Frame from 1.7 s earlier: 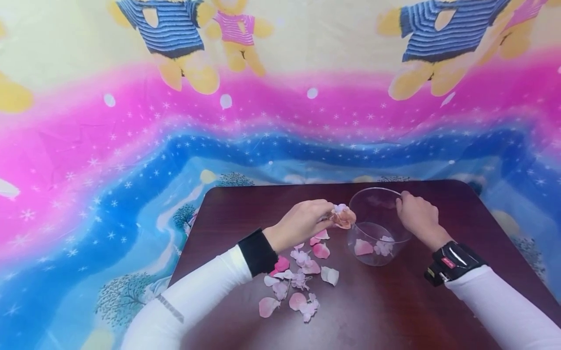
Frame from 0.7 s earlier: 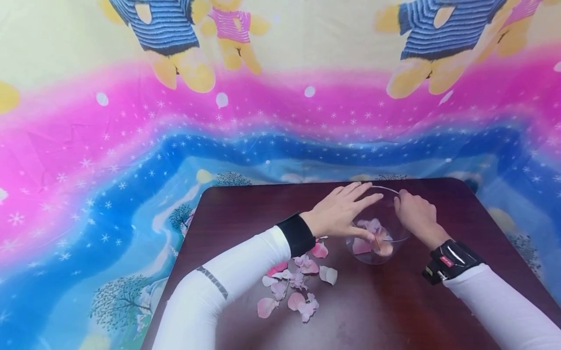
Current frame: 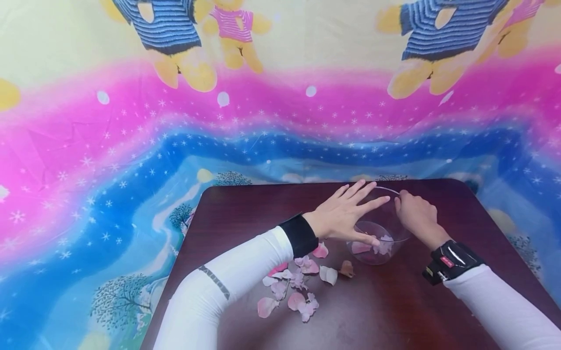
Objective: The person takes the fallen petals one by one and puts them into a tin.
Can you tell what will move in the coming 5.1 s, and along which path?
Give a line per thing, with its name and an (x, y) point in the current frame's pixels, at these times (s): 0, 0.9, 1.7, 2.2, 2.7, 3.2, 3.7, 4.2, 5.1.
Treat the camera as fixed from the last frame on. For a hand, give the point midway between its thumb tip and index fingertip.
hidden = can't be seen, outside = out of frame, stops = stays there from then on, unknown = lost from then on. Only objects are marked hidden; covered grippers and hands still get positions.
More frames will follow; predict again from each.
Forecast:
left hand: (384, 221) (369, 225) (344, 231) (324, 231) (312, 233) (297, 233) (280, 236) (265, 244) (259, 262)

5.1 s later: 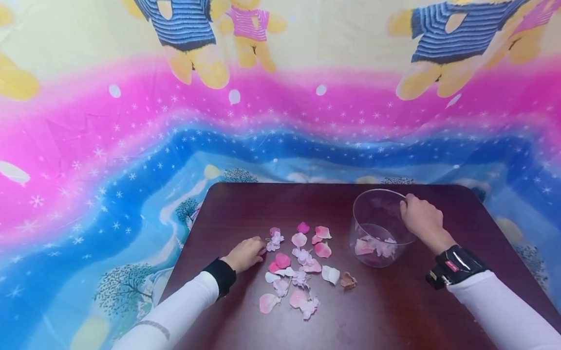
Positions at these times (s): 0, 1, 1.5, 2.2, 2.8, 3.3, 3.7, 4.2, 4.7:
pink and white petal: (262, 250) (262, 248) (265, 235) (275, 219) (285, 213) (297, 210) (311, 208) (330, 210) (349, 219)
left hand: (262, 258) (262, 253) (268, 238) (276, 222) (286, 217) (299, 215) (312, 211) (331, 215) (350, 224)

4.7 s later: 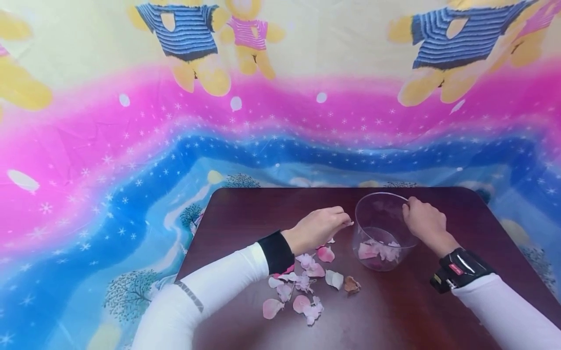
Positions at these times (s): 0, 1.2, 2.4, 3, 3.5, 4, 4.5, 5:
pink and white petal: (351, 223) (393, 224) hidden (367, 234) stops
left hand: (351, 227) (390, 228) (387, 248) unknown

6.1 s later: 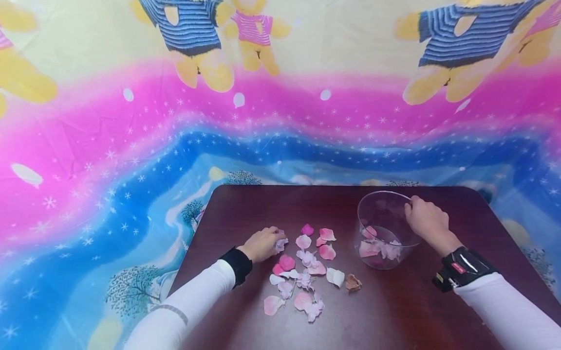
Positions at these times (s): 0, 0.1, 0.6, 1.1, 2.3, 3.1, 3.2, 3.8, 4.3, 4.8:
ruffled lilac blossom: (281, 243) (281, 242) (278, 247) (275, 246) (283, 229) (299, 225) (299, 223) (310, 215) (323, 215) (337, 215)
left hand: (282, 246) (282, 249) (276, 251) (276, 250) (285, 232) (298, 225) (299, 224) (309, 220) (321, 219) (334, 220)

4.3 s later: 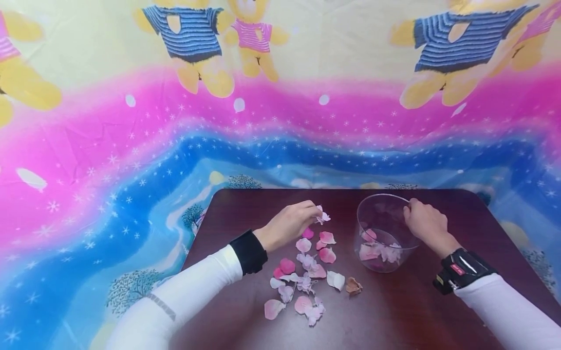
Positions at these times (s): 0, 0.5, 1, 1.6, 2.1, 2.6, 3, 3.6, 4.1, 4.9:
ruffled lilac blossom: (323, 217) (336, 217) (348, 218) (372, 217) (386, 216) (377, 232) stops
left hand: (320, 221) (333, 222) (345, 222) (369, 220) (385, 220) (392, 235) (386, 236) (371, 237) (359, 239) (331, 241)

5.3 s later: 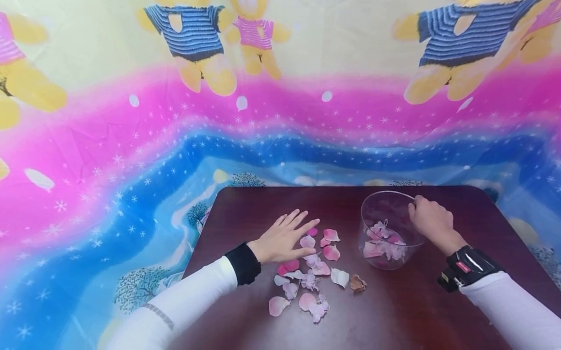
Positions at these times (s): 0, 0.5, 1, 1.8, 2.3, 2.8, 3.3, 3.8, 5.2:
bright pink petal: (292, 264) (292, 264) (292, 264) (294, 265) (292, 265) (291, 261) (289, 251) (293, 244) (326, 239)
left hand: (317, 236) (303, 243) (298, 258) (299, 268) (293, 269) (290, 265) (291, 253) (292, 246) (325, 243)

